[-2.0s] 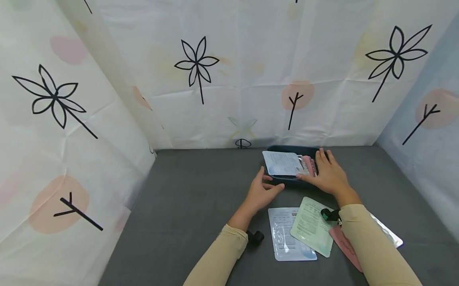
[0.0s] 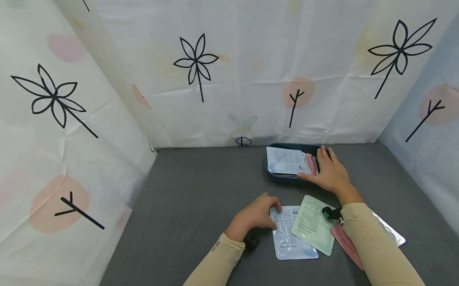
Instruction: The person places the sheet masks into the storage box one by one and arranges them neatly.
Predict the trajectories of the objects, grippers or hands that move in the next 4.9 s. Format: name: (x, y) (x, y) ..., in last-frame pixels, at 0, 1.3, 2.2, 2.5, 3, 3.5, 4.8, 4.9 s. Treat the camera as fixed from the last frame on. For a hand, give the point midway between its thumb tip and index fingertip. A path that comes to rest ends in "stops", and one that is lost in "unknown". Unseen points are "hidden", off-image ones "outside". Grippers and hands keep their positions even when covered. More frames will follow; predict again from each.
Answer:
light blue sheet mask packet: (293, 232) (280, 217) (253, 184) (252, 180) (254, 176) (255, 168) (281, 163) (284, 161)
left hand: (278, 223) (273, 208) (249, 178) (249, 174) (250, 169) (249, 163) (264, 167) (266, 167)

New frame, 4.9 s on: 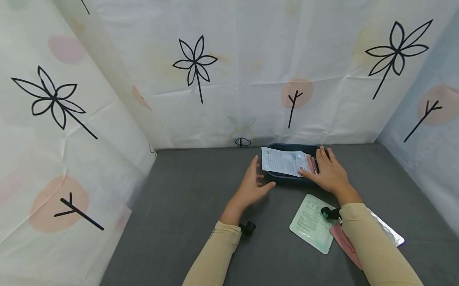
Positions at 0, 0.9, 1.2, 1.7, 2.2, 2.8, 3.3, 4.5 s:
light blue sheet mask packet: (283, 161) (284, 161) (285, 162) (288, 164) stops
left hand: (265, 168) (269, 175) (272, 177) (274, 177) (271, 174) (276, 165) (282, 160) (286, 160)

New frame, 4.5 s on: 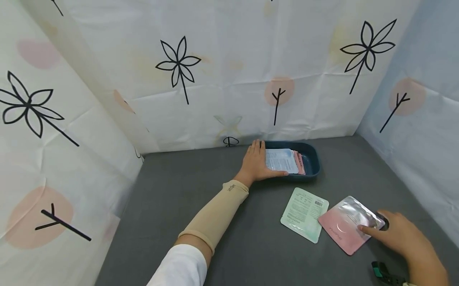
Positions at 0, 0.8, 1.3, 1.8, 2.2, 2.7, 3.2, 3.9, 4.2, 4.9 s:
pink and silver sheet mask packet: (351, 225) (347, 224) (344, 221) (340, 222) (337, 220) (336, 217) (342, 200) (330, 170) (326, 168) (319, 167)
right hand: (371, 219) (356, 218) (355, 215) (348, 214) (343, 210) (343, 205) (350, 188) (343, 163) (338, 161) (331, 162)

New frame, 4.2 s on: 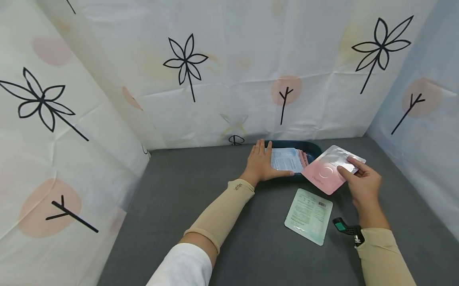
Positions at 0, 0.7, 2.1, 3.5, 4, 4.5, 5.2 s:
pink and silver sheet mask packet: (333, 169) (326, 168) (316, 164) (314, 163) (302, 160) (302, 160) (295, 160)
right hand: (346, 163) (338, 163) (329, 161) (335, 159) (327, 161) stops

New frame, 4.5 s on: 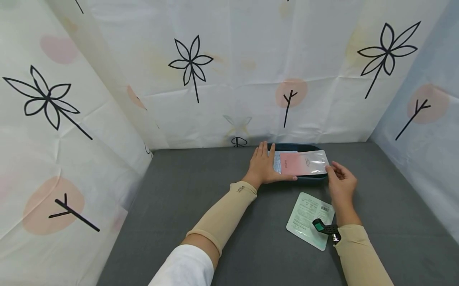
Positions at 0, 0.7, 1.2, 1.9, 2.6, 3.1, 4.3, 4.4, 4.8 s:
right hand: (332, 163) (330, 166) (331, 167) (332, 168) (333, 194) (333, 211) (328, 216) stops

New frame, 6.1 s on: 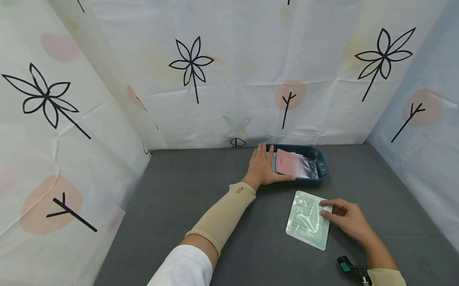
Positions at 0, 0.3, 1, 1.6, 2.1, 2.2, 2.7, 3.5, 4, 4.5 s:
pale green sheet mask packet: (309, 220) (311, 219) (316, 215) (329, 200) (340, 184) (342, 182) (339, 176) (325, 169) (322, 169) (316, 167)
right hand: (321, 209) (321, 208) (325, 205) (339, 192) (350, 179) (352, 177) (354, 173) (348, 175) (343, 174) (335, 172)

